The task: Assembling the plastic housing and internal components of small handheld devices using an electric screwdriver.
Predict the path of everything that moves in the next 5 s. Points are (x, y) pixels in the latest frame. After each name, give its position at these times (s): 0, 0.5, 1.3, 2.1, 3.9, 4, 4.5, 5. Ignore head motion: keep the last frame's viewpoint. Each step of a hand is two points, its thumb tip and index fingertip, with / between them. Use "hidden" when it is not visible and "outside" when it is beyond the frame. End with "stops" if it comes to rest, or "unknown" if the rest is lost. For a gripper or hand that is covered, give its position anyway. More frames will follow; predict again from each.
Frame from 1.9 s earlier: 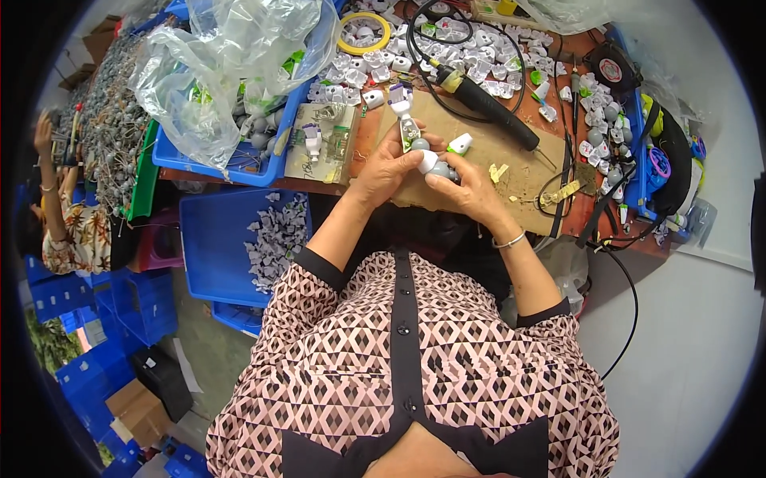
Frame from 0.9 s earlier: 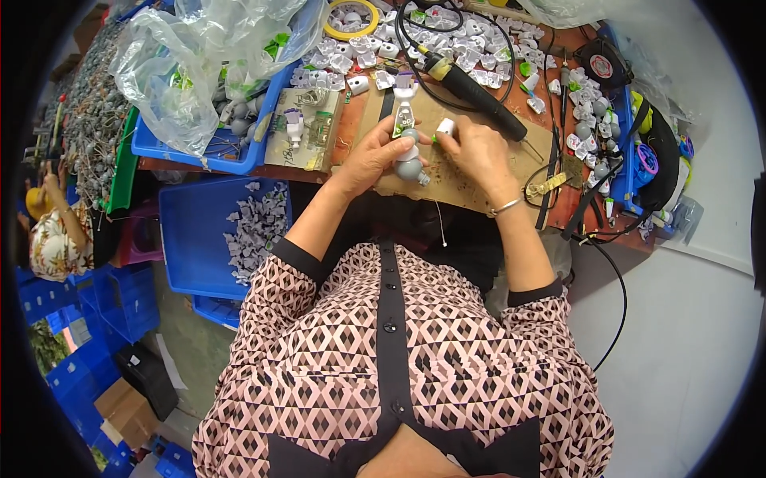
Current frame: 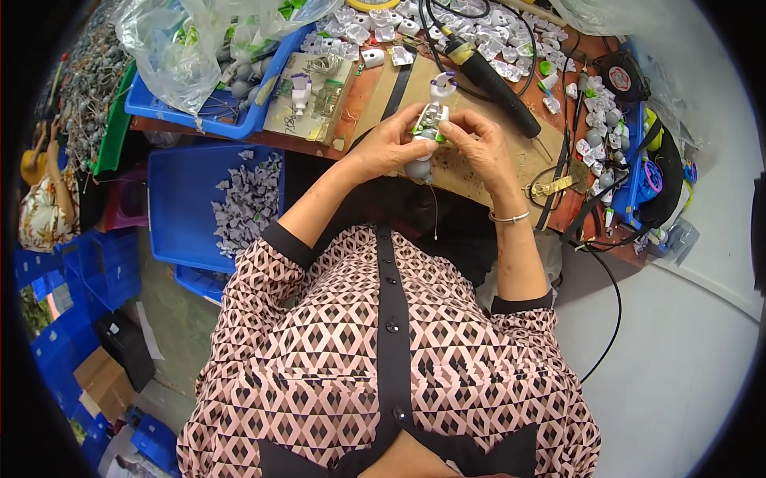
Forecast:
white and grey toy arm assembly with cord: (426, 129) (422, 127) (410, 102) (393, 116) (416, 99) (413, 106) (411, 113) (426, 128)
white housing shell with green band: (442, 123) (449, 118) (496, 255) hidden hidden hidden hidden hidden
white housing shell with green band: hidden hidden hidden hidden (466, 124) (459, 131) (452, 122) (443, 129)
left hand: (435, 146)/(434, 109) (434, 140)/(435, 111) (417, 110)/(421, 88) (400, 119)/(403, 92) (417, 108)/(431, 86) (416, 110)/(429, 89) (416, 124)/(425, 100) (435, 145)/(436, 110)
right hand: (442, 126)/(440, 124) (457, 122)/(446, 117) (501, 253)/(490, 252) (521, 235)/(514, 244) (473, 125)/(476, 110) (467, 134)/(472, 124) (452, 125)/(457, 117) (445, 123)/(441, 121)

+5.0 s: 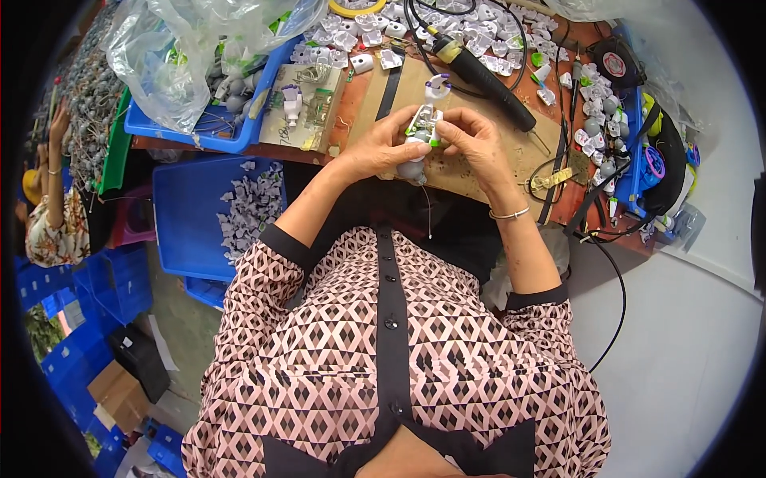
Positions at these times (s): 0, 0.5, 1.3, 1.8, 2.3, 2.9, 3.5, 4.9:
white and grey toy arm assembly with cord: (420, 129) (421, 129) (449, 137) (453, 145) (440, 146) (399, 146) (432, 132) (379, 132)
black corded electric screwdriver: (485, 81) (485, 81) (485, 81) (485, 81) (485, 81) (485, 81) (485, 81) (479, 64)
left hand: (430, 146)/(430, 110) (434, 151)/(431, 111) (439, 152)/(469, 109) (448, 159)/(449, 139) (446, 156)/(433, 154) (407, 114)/(419, 156) (443, 148)/(436, 126) (365, 101)/(394, 129)
right hand: (439, 123)/(435, 121) (437, 122)/(435, 121) (463, 141)/(465, 118) (475, 150)/(482, 150) (463, 142)/(462, 133) (430, 73)/(423, 103) (472, 145)/(477, 131) (474, 76)/(488, 54)

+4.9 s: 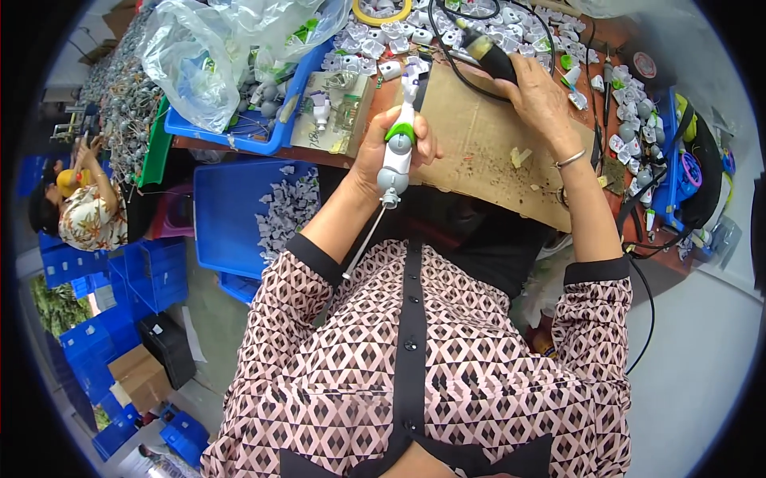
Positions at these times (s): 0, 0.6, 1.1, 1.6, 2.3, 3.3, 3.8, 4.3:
white and grey toy arm assembly with cord: (400, 136) (409, 146) (418, 125) (417, 122) (411, 121) (412, 119) (425, 123) (426, 123)
black corded electric screwdriver: (503, 67) (542, 15) (520, 10) (515, 31) (514, 27) (517, 40) (511, 40) (482, 32)
left hand: (385, 106)/(415, 133) (413, 125)/(428, 143) (418, 110)/(431, 122) (433, 107)/(434, 114) (424, 107)/(427, 110) (428, 106)/(426, 111) (449, 127)/(443, 115) (449, 129)/(444, 117)
right hand: (498, 79)/(511, 56) outside outside outside (537, 11)/outside (535, 34)/outside (531, 36)/outside (479, 37)/outside

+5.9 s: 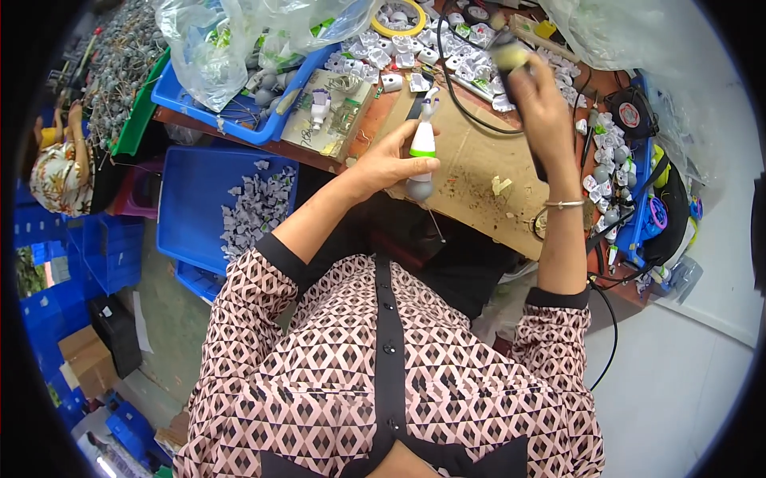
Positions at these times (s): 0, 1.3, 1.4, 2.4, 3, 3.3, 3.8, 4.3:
white and grey toy arm assembly with cord: (423, 152) (426, 137) (425, 137) (426, 149) (460, 153) (461, 154) (456, 138) (425, 131)
black corded electric screwdriver: (524, 102) (508, 137) stops
left hand: (437, 161)/(435, 135) (435, 141)/(439, 114) (435, 144)/(437, 115) (432, 155)/(441, 129) (455, 163)/(446, 155) (455, 163)/(446, 155) (454, 150)/(447, 142) (445, 131)/(440, 118)
right hand: (515, 74)/(517, 61) (688, 211)/(718, 174) (690, 234)/(721, 202) (483, 129)/(489, 96) (473, 145)/(474, 150) (476, 139)/(476, 150) (491, 136)/(489, 129) (614, 374)/(644, 339)

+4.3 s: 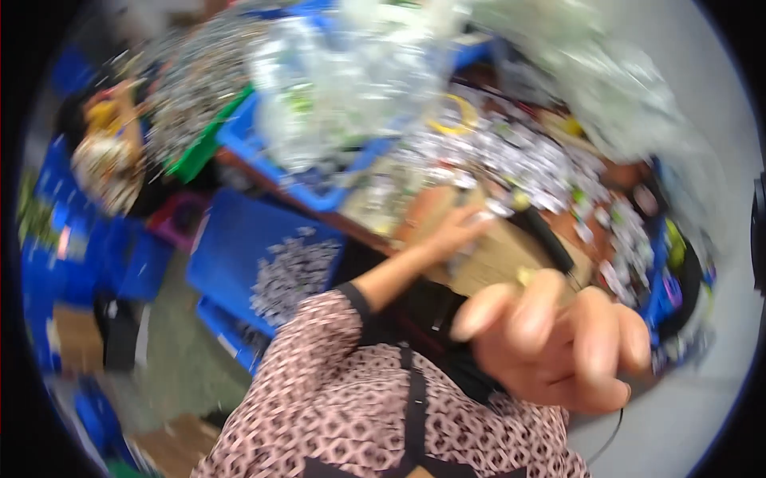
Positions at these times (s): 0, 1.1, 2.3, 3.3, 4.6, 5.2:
white and grey toy arm assembly with cord: (476, 222) (480, 220) (482, 233) (479, 244) (497, 240) (487, 243)
left hand: (494, 224)/(490, 213) (475, 210)/(483, 199) (471, 209)/(486, 205) (471, 218)/(479, 214) (496, 250)/(504, 235) (491, 250)/(483, 239)
right hand: (627, 390)/(643, 330) (476, 263)/(484, 253) (501, 260)/(487, 245) (493, 266)/(479, 255) (529, 245)/(530, 238) (514, 236)/(516, 247)

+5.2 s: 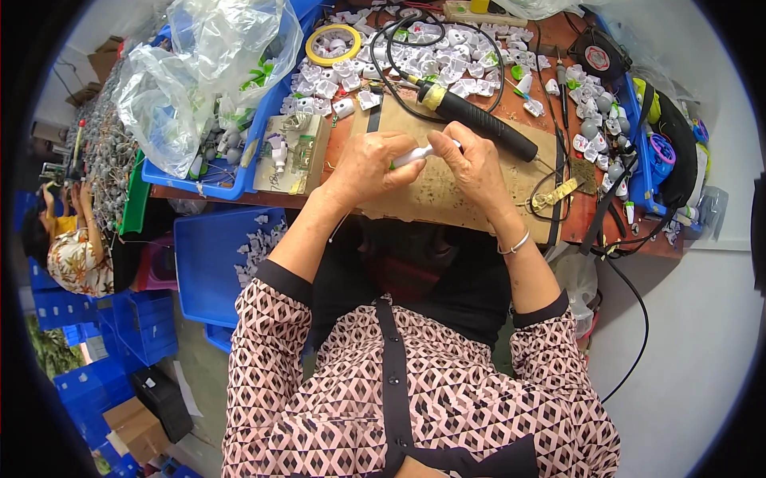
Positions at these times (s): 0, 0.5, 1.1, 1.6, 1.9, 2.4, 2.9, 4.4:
white and grey toy arm assembly with cord: (407, 158) (370, 141) (373, 141) (402, 135) (401, 139) (400, 140) (400, 140) (412, 151)
left hand: (415, 164)/(402, 156) (380, 120)/(385, 134) (362, 115)/(393, 126) (397, 120)/(399, 111) (376, 116)/(395, 113) (376, 116)/(392, 115) (385, 117)/(395, 114) (390, 127)/(404, 128)
right hand: (431, 138)/(444, 149) (462, 129)/(453, 124) (451, 195)/(435, 190) (392, 171)/(411, 132) (396, 171)/(411, 137) (394, 178)/(411, 141) (391, 179)/(410, 137) (427, 166)/(417, 152)

